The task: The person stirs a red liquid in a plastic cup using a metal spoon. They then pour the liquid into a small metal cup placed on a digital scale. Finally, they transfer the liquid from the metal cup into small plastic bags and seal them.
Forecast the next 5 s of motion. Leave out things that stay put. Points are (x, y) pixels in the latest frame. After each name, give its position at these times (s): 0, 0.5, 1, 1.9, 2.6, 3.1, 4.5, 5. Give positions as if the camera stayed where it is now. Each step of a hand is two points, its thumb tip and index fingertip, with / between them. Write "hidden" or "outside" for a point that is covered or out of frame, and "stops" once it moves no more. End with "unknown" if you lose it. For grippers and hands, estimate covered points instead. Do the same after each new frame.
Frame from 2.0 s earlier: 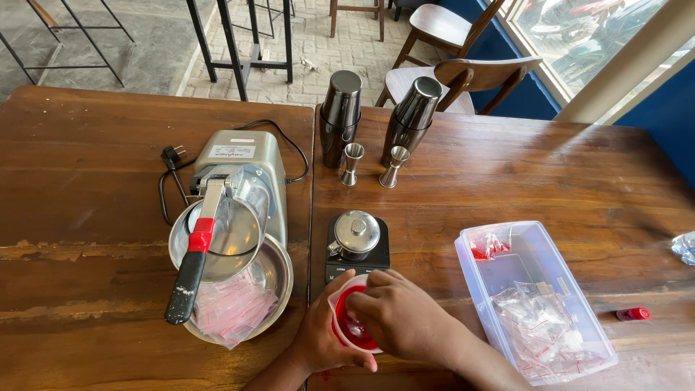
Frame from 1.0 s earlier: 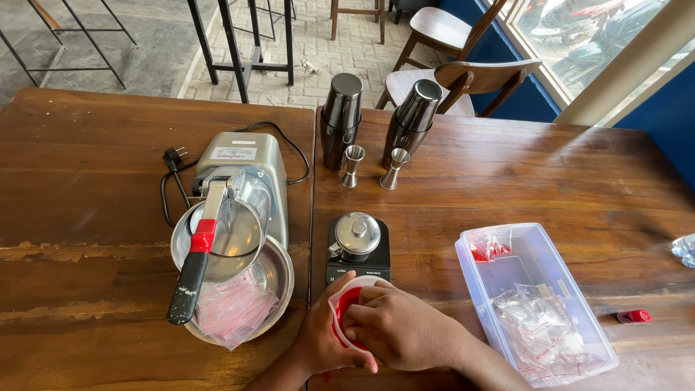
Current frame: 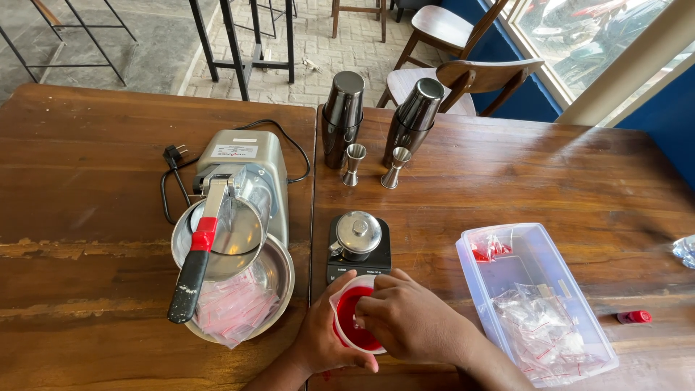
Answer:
right hand: (363, 326)/(381, 332) (351, 332)/(360, 340) (358, 314)/(372, 320) (357, 336)/(366, 346) (363, 337)/(363, 340) (353, 335)/(359, 340) (358, 312)/(371, 315) (359, 317)/(374, 322)

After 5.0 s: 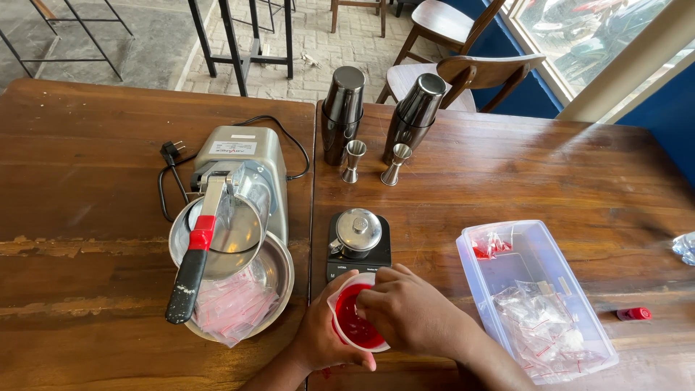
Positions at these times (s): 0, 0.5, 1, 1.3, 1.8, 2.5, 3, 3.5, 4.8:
metal spoon: (358, 312) (352, 321) (358, 323) (357, 323) (355, 324) (352, 324) (353, 326) (353, 327) hidden
right hand: (360, 315)/(375, 320) (355, 327)/(371, 332) (370, 320)/(383, 329) (347, 330)/(350, 335) (353, 317)/(355, 323) (361, 336)/(370, 347) (358, 332)/(366, 343) (362, 332)/(362, 339) (355, 326)/(363, 334)

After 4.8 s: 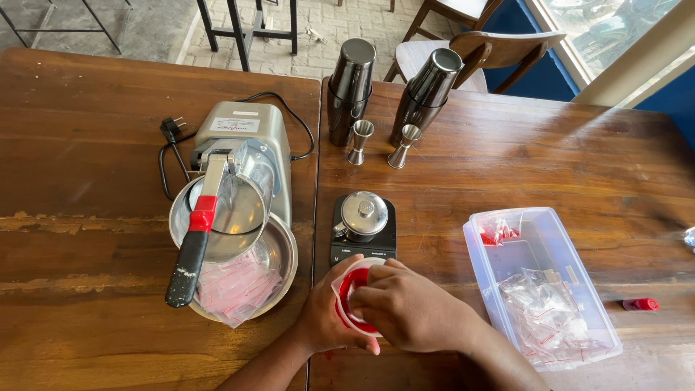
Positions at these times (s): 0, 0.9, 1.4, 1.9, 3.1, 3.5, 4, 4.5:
plastic measuring cup: (353, 296) (367, 297) (375, 296) (432, 295) (460, 292) stops
metal spoon: hidden (366, 292) (389, 292) (443, 293) (481, 312) stops
black digital scale: (364, 239) (364, 239) (364, 239) (364, 239) (364, 239) (362, 246) (362, 254) (366, 295)
small metal cup: (363, 227) (363, 227) (363, 227) (363, 227) (363, 227) (361, 228) (362, 237) (365, 276)
round metal lid with knob: (365, 212) (365, 212) (365, 212) (365, 212) (365, 212) (362, 214) (363, 224) (367, 269)
left hand: (369, 353)/(358, 258) (377, 354)/(361, 260) (394, 352)/(367, 270) (441, 350)/(422, 263) (321, 275)/(327, 249) (316, 260)/(320, 232) (303, 272)/(318, 238) (302, 358)/(324, 291)
right hand: (358, 312)/(367, 320) (375, 290)/(375, 290) (405, 296)/(397, 295) (466, 295)/(453, 293) (451, 387)/(461, 352) (378, 263)/(408, 239) (376, 280)/(409, 251) (388, 334)/(415, 290)

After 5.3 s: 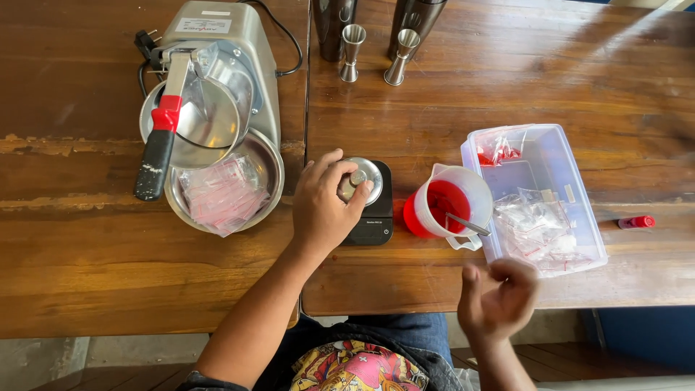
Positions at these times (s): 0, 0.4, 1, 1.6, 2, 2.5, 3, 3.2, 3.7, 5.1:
plastic measuring cup: (448, 204) (448, 204) (446, 204) (428, 191) (423, 185) (412, 183) (412, 183) (411, 183) (411, 182) (406, 178)
metal spoon: (466, 223) (463, 223) (466, 220) (445, 201) (441, 197) (430, 193) (429, 194) (429, 193) stops
round metal lid with knob: (361, 180) (363, 176) (319, 171) (304, 180) (303, 181) (305, 180) stops
left hand: (366, 182)/(354, 171) (372, 175)/(354, 163) (303, 172)/(306, 160) (288, 186)/(302, 169) (288, 185)/(304, 171) (288, 180)/(302, 170) (290, 181)/(303, 171) stops
right hand: (471, 270)/(496, 270) (465, 237)/(480, 212) (481, 214)/(474, 219) (460, 187)/(458, 193) (452, 175)/(452, 182) (436, 172)/(439, 180) (435, 173)/(435, 178) (434, 173)/(436, 177) (434, 172)/(436, 176) (430, 169)/(434, 174)

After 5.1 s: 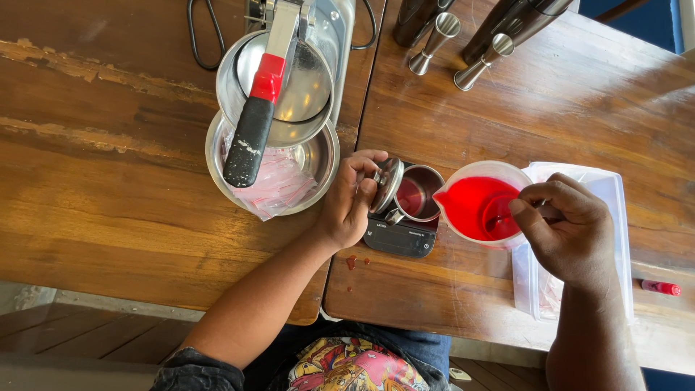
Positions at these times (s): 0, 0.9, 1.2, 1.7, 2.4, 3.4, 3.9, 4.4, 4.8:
plastic measuring cup: (484, 204) (483, 202) (486, 202) (500, 219) (518, 241) (537, 260) stops
metal spoon: (501, 219) (499, 217) (500, 218) (525, 229) (535, 257) (549, 268) stops
round metal lid with knob: (387, 185) (386, 182) (386, 182) (383, 179) (387, 175) (499, 291) (440, 136) (430, 124) (430, 129)
left hand: (368, 182)/(376, 172) (366, 179)/(376, 170) (367, 179)/(377, 169) (366, 175)/(377, 164) (370, 173)/(380, 159) (504, 300)/(490, 271) (446, 128)/(425, 124) (435, 125)/(422, 113) (435, 130)/(421, 119)
right hand: (517, 202)/(520, 209) (514, 200)/(515, 205) (519, 200)/(520, 206) (552, 225)/(547, 230) (560, 260)/(561, 266) (568, 264)/(566, 250) stops

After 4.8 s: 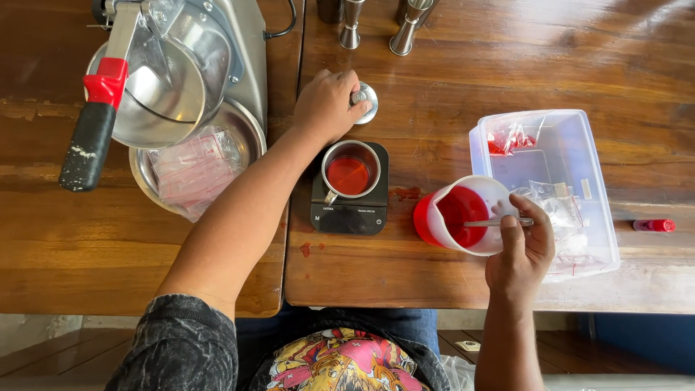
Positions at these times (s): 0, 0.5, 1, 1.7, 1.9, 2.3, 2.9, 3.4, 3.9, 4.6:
plastic measuring cup: (466, 216) (467, 217) (463, 216) (460, 214) (460, 214) (470, 213) (466, 212) (461, 214) (462, 215) (444, 201)
metal spoon: (490, 223) (491, 224) (487, 223) (470, 200) (464, 221) (477, 221) (482, 222) (472, 235) (464, 225) (460, 217)
left hand: (368, 103)/(351, 95) (368, 109)/(353, 101) (371, 109)/(355, 92) (456, 267)/(416, 166) (470, 278)/(426, 177) (490, 252)/(438, 187) (478, 251)/(439, 188) (459, 260)/(442, 176) (462, 264)/(451, 174) (258, 292)/(257, 276)
right hand: (508, 219)/(514, 201) (508, 218)/(517, 203) (502, 218)/(512, 204) (491, 204)/(486, 206) (480, 208)/(479, 213) (512, 209)/(502, 204) (523, 209)/(508, 210) (506, 234)/(497, 227) (495, 231)/(485, 220) (488, 224)/(478, 218)

